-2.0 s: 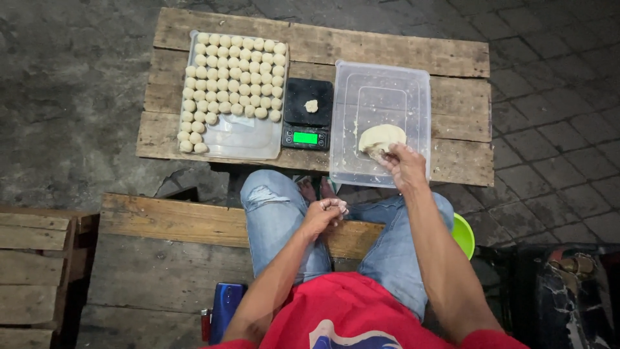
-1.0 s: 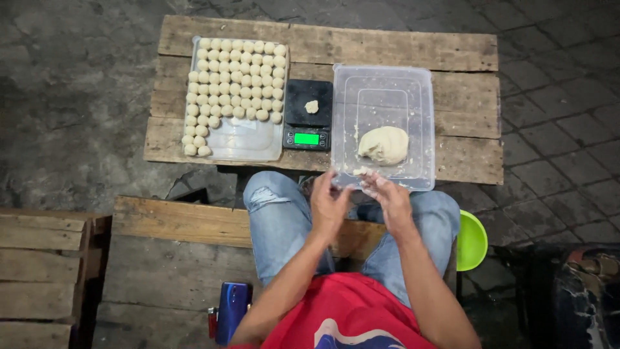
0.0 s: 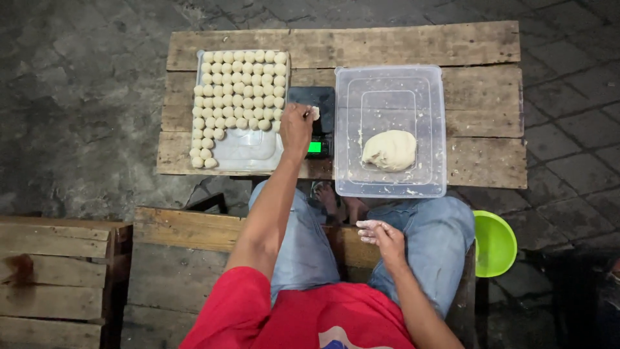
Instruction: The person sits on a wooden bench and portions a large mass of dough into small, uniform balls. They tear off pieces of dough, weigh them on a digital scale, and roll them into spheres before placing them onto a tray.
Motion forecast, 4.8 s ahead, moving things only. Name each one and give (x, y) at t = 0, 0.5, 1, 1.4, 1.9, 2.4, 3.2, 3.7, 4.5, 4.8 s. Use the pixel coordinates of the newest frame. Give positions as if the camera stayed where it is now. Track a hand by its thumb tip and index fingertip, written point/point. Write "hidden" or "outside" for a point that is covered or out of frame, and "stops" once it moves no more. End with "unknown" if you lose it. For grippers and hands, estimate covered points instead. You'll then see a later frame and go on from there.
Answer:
left hand: (312, 115)/(310, 110) (345, 204)/(347, 204) (350, 219)/(349, 214) (349, 217)/(349, 212) (350, 218)/(350, 213) (364, 212)/(363, 200) (364, 194)/(367, 192) (360, 183)/(351, 173) (312, 114)/(311, 106) (314, 159)/(310, 150)
right hand: (373, 226)/(365, 222) (370, 219)/(364, 217) (370, 218)/(366, 216) (373, 185)/(377, 177) (379, 157)/(384, 150) (388, 155)/(396, 150) (382, 168)/(392, 166) (381, 175)/(379, 163) (369, 219)/(365, 216) (367, 217)/(364, 215)

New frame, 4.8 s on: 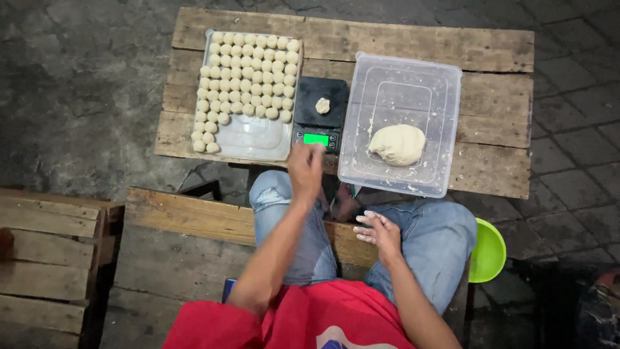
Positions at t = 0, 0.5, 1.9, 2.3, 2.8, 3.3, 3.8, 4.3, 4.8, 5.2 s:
small dough portion: (323, 106) (323, 106) (326, 108) (360, 199) (362, 225) (342, 224) hidden hidden hidden hidden
left hand: (323, 152)/(320, 142) (353, 209)/(353, 209) (326, 113)/(320, 106) (355, 205)/(360, 192) (353, 240)/(345, 212) (344, 203)/(352, 203) (310, 196)/(350, 183) (289, 200)/(332, 174) (310, 204)/(344, 197) (313, 191)/(332, 188)
right hand: (369, 215)/(365, 212) (368, 213)/(365, 211) (367, 216)/(364, 213) (363, 222)/(375, 202) (367, 226)/(371, 216) (346, 242)/(344, 227) (335, 227)/(344, 198) (295, 267)/(295, 226) (306, 224)/(303, 187) (308, 225)/(304, 185)

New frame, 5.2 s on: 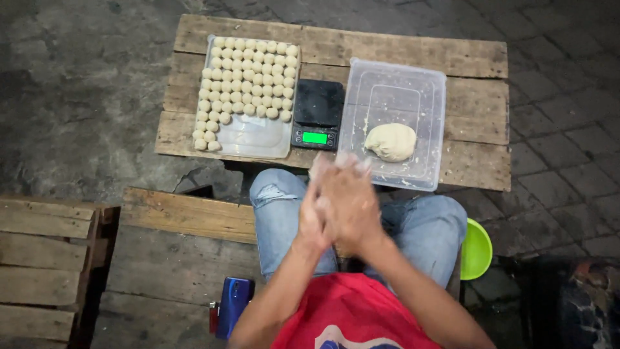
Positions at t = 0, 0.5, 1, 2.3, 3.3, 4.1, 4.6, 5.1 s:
small dough portion: hidden (328, 188) (307, 131) (318, 103) (314, 109) (258, 120) (224, 126) (224, 126)
left hand: (319, 175)/(337, 171) (327, 175)/(336, 174) (311, 136)/(308, 124) (348, 210)/(350, 207) (320, 111)/(308, 103) (224, 131)/(213, 125) (344, 153)/(341, 136) (370, 151)/(372, 134)
right hand: (317, 202)/(314, 166) (386, 172)/(373, 156) (378, 210)/(362, 210) (374, 205)/(363, 210) (375, 206)/(366, 210) (374, 206)/(365, 209) (370, 206)/(365, 208) (383, 161)/(390, 130)

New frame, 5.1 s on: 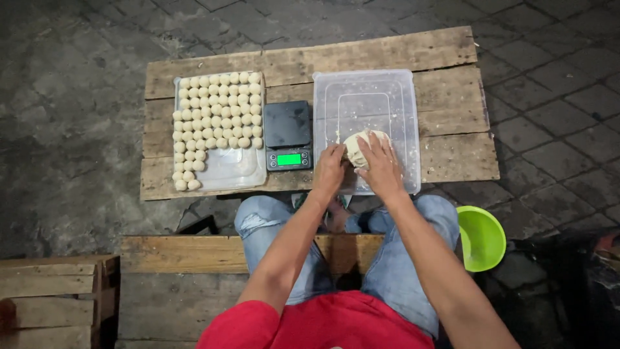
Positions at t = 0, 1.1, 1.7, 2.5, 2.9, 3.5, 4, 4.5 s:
small dough portion: hidden hidden (336, 173) (336, 192) (336, 212) (322, 223) (330, 230) (317, 237)
left hand: (346, 163)/(345, 147) (352, 156)/(344, 149) (339, 172)/(333, 171) (320, 196)/(333, 195) (326, 224)/(333, 208) (322, 228)/(318, 214) (310, 246)/(299, 219) (314, 238)/(311, 226)
right hand: (358, 172)/(359, 141) (358, 164)/(357, 141) (359, 163)/(354, 141) (329, 202)/(345, 181) (339, 207)/(344, 200) (326, 241)/(330, 220) (331, 232)/(336, 223) (327, 238)/(328, 233)

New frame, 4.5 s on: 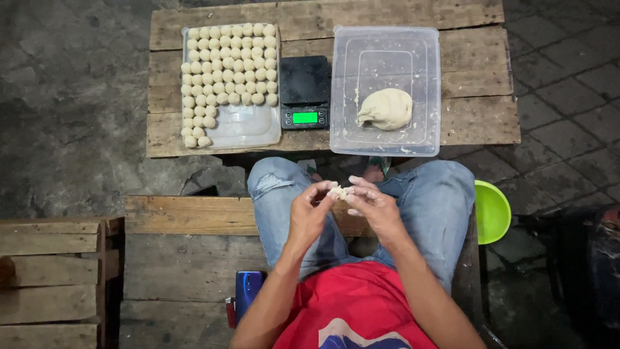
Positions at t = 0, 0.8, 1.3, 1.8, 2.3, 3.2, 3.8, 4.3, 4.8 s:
small dough portion: (339, 193) (321, 166) (301, 87) stops
left hand: (336, 193)/(332, 182) (326, 167)/(317, 158) (301, 89)/(295, 81) (310, 86)/(306, 72) (379, 112)/(365, 106) (363, 120)/(358, 118) (341, 121)/(338, 117) (303, 87)/(298, 79) (318, 95)/(300, 76)
right hand: (349, 194)/(349, 190) (366, 171)/(373, 158) (354, 179)/(364, 172) (355, 179)/(364, 174) (355, 179)/(364, 181) stops

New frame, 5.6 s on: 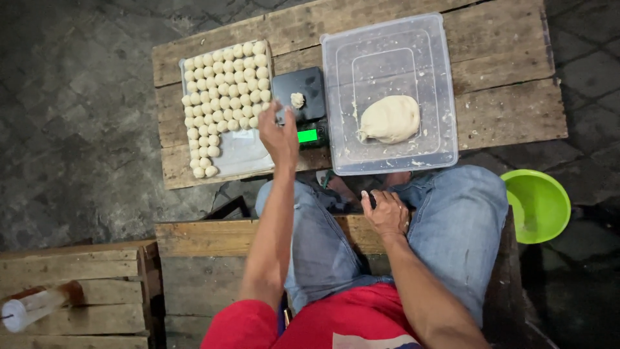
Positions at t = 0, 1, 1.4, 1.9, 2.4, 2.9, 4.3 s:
left hand: (290, 113)/(283, 108) (359, 195)/(360, 191) (355, 152)/(346, 143) (363, 141)/(359, 136) (349, 145)/(348, 144) (301, 128)/(298, 124) (356, 201)/(355, 194)

